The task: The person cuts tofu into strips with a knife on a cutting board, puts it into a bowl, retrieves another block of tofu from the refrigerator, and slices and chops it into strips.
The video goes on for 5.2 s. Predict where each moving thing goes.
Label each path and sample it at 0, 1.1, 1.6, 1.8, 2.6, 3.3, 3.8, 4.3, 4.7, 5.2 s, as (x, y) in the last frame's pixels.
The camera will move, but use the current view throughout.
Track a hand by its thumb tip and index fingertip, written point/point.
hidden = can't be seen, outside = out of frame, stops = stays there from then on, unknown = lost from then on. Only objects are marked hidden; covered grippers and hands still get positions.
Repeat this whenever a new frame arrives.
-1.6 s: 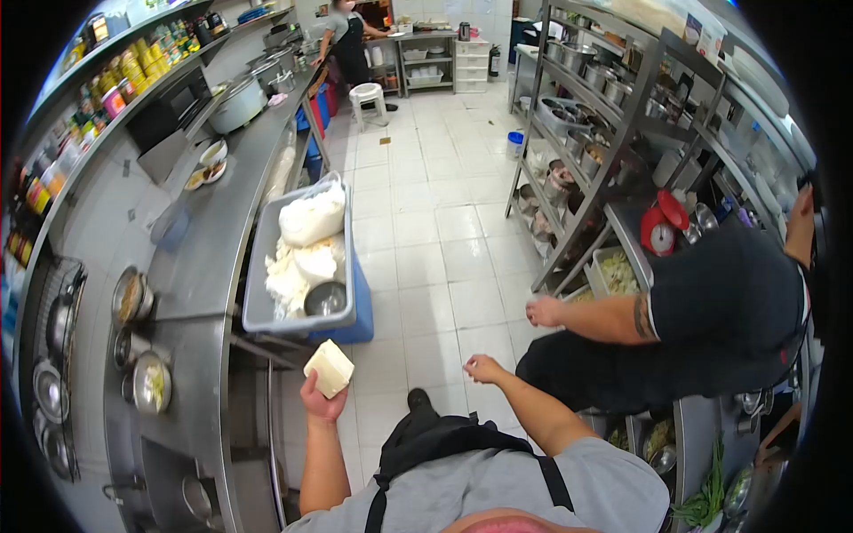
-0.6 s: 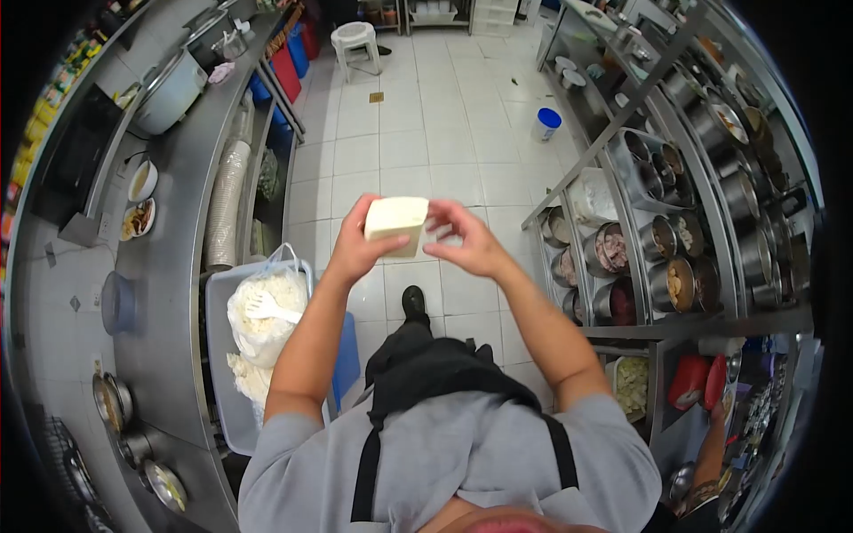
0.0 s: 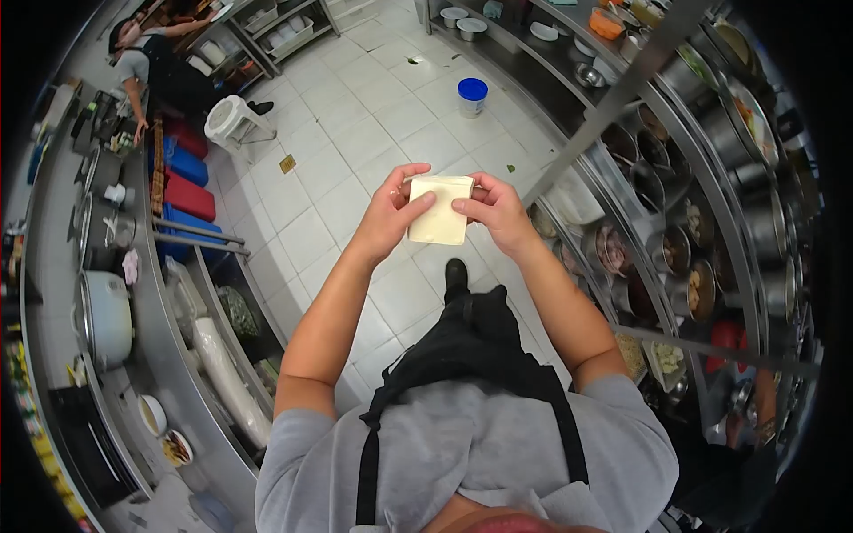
pale tofu block: (440, 209) (383, 14) outside outside outside outside outside outside outside outside
left hand: (435, 197)/(429, 169) (383, 11)/(387, 10) outside outside outside outside outside outside outside outside
right hand: (451, 200)/(450, 183) (390, 12)/(395, 13) outside outside outside outside outside outside stops

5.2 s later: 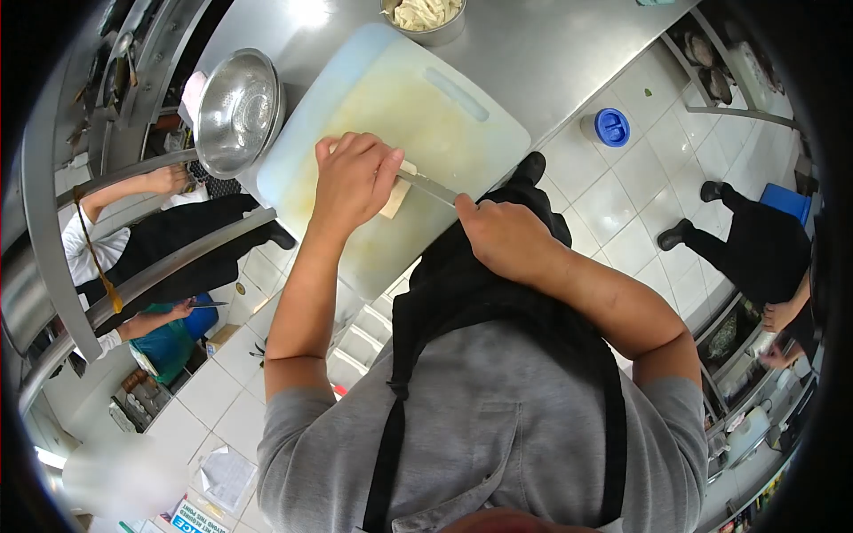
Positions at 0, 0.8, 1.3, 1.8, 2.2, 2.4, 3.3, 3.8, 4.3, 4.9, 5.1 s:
pale tofu block: (396, 193) (385, 189) (387, 177) (389, 178) (388, 180) (388, 185) (385, 173) stops
steel cleaver knife: (421, 184) (407, 177) (394, 187) (385, 180) (393, 176) (403, 181) (387, 176) (391, 190) (390, 179) (401, 184) (402, 185)
left hand: (392, 154)/(389, 152) (356, 143)/(350, 139) (384, 179)/(378, 173) (384, 180)/(378, 174) (382, 178)/(374, 173) (371, 168)/(361, 161) (383, 181)/(375, 175) (384, 185)/(375, 175) (384, 184)/(373, 173) (360, 150)/(358, 138) (383, 176)/(378, 170)
right hand: (476, 224)/(477, 211) (476, 224)/(476, 213) (481, 240)/(478, 226) (465, 236)/(458, 218) (466, 227)/(465, 215) (466, 227)/(466, 215) (472, 231)/(470, 217) (473, 248)/(469, 229) (462, 231)/(464, 219) stops

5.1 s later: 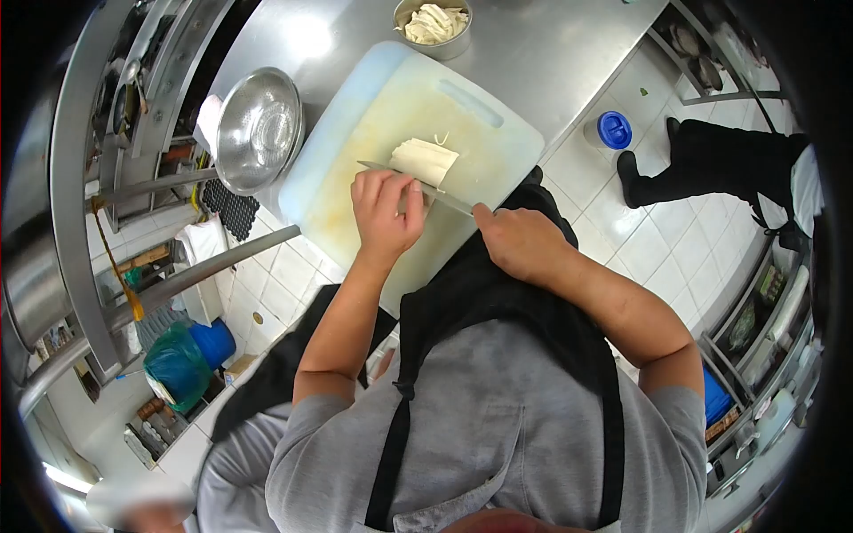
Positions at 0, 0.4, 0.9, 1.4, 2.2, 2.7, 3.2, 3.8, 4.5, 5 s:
pale tofu block: (420, 176) (418, 178) (416, 178) (417, 177) (415, 180) (415, 178) (416, 179) (418, 181) (412, 188) (407, 194)
steel cleaver knife: (429, 191) (423, 178) (427, 201) (422, 195) (419, 191) (416, 202) (410, 200) (430, 207) (423, 194) (418, 203)
left hand: (411, 181)/(407, 175) (406, 188)/(399, 183) (408, 197)/(403, 188) (408, 195)/(402, 187) (398, 191)/(387, 173) (411, 204)/(403, 194) (410, 205)/(400, 194) (407, 198)/(398, 178) (407, 208)/(398, 200) (420, 218)/(388, 199)
right hand: (493, 230)/(494, 219) (494, 217)/(496, 211) (507, 249)/(504, 235) (496, 241)/(496, 230) (492, 234)/(492, 225) (498, 249)/(495, 236) (488, 249)/(486, 237) (487, 242)/(487, 233) (487, 227)/(492, 221) (482, 239)/(486, 231)

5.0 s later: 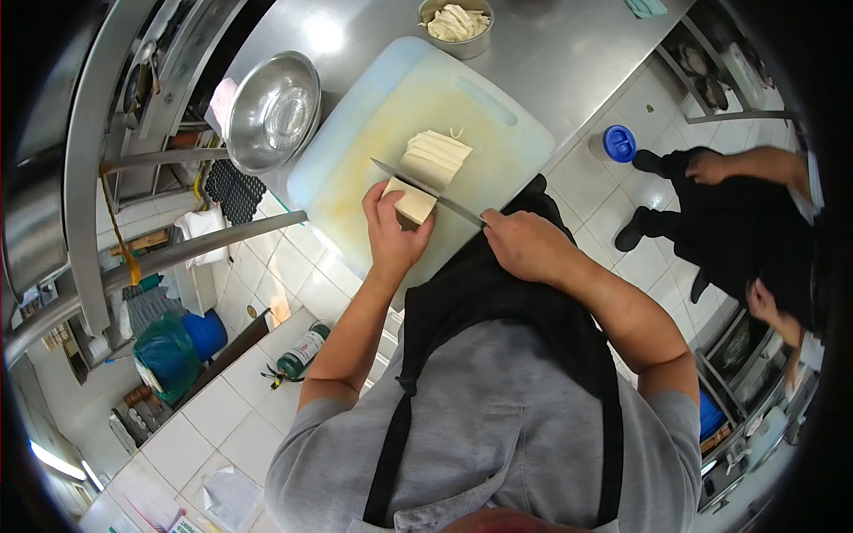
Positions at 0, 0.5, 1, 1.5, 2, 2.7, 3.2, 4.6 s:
steel cleaver knife: (431, 192) (493, 141) (495, 150) (500, 150) (498, 151) (485, 154) (449, 187) (409, 211)
left hand: (430, 209)/(401, 186) (434, 175)/(391, 139) (427, 163)/(406, 153) (413, 167)/(403, 150) (449, 210)/(450, 161) (414, 208)/(378, 174) (408, 212)/(376, 191) (398, 213)/(382, 195)
right hand: (492, 230)/(496, 224) (544, 193)/(549, 189) (545, 200)/(549, 199) (548, 201)/(554, 201) (549, 202)/(555, 203) (547, 200)/(554, 200) (524, 224)/(523, 216) (470, 261)/(472, 251)

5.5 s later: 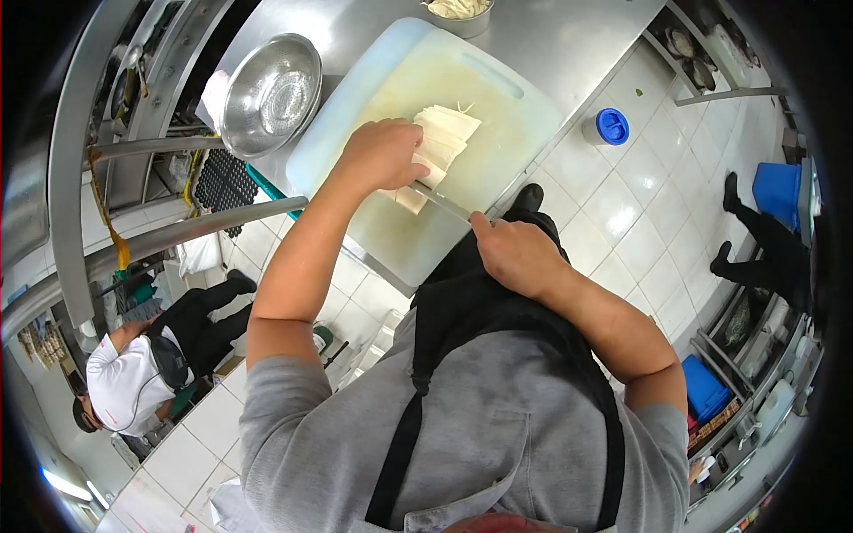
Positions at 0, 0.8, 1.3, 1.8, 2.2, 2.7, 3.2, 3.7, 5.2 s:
steel cleaver knife: (437, 199) (422, 186) (437, 197) (425, 188) (419, 188) (421, 190) (427, 209) (419, 204) (434, 213)
left hand: (419, 162)/(409, 145) (389, 144)/(379, 136) (415, 164)/(418, 154) (404, 136)/(403, 127) (424, 209)/(376, 172) (416, 210)/(386, 182) (408, 205)/(392, 185) (406, 207)/(391, 187) (405, 210)/(396, 175)
right hand: (486, 238)/(487, 227) (488, 239)/(490, 228) (491, 240)/(489, 225) (492, 240)/(490, 225) (485, 237)/(487, 230) (493, 245)/(493, 234) (507, 268)/(504, 252) (495, 263)/(492, 247) (501, 258)/(499, 246)

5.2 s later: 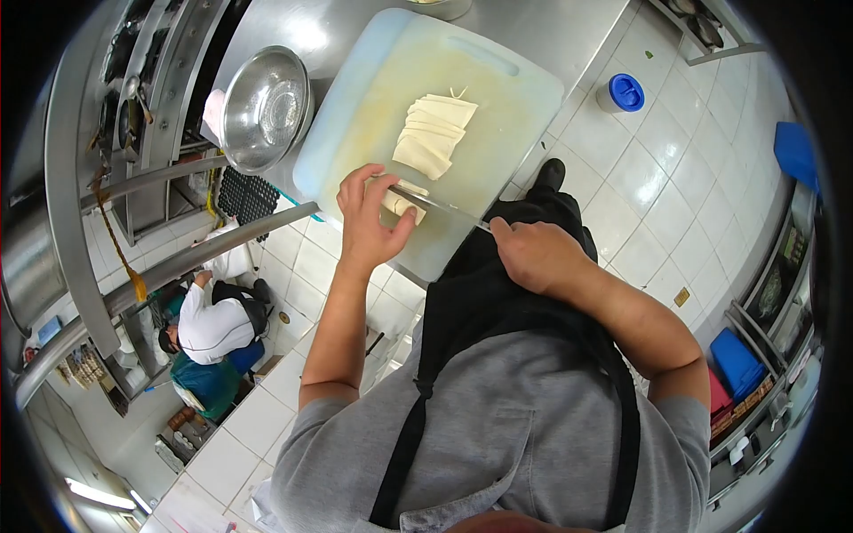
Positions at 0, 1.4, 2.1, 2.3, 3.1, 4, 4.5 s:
steel cleaver knife: (437, 205) (424, 190) (422, 217) (407, 207) (427, 208) (420, 197) (412, 217)
left hand: (408, 206)/(392, 172) (407, 203)/(383, 190) (407, 204)/(387, 188) (406, 204)/(386, 188) (399, 201)/(380, 182) (407, 208)/(388, 198) (409, 208)/(387, 198)
right hand: (510, 245)/(507, 233) (506, 237)/(509, 230) (513, 271)/(505, 251) (494, 257)/(488, 239) (494, 242)/(491, 230) (491, 234)/(496, 226) (503, 264)/(496, 247)

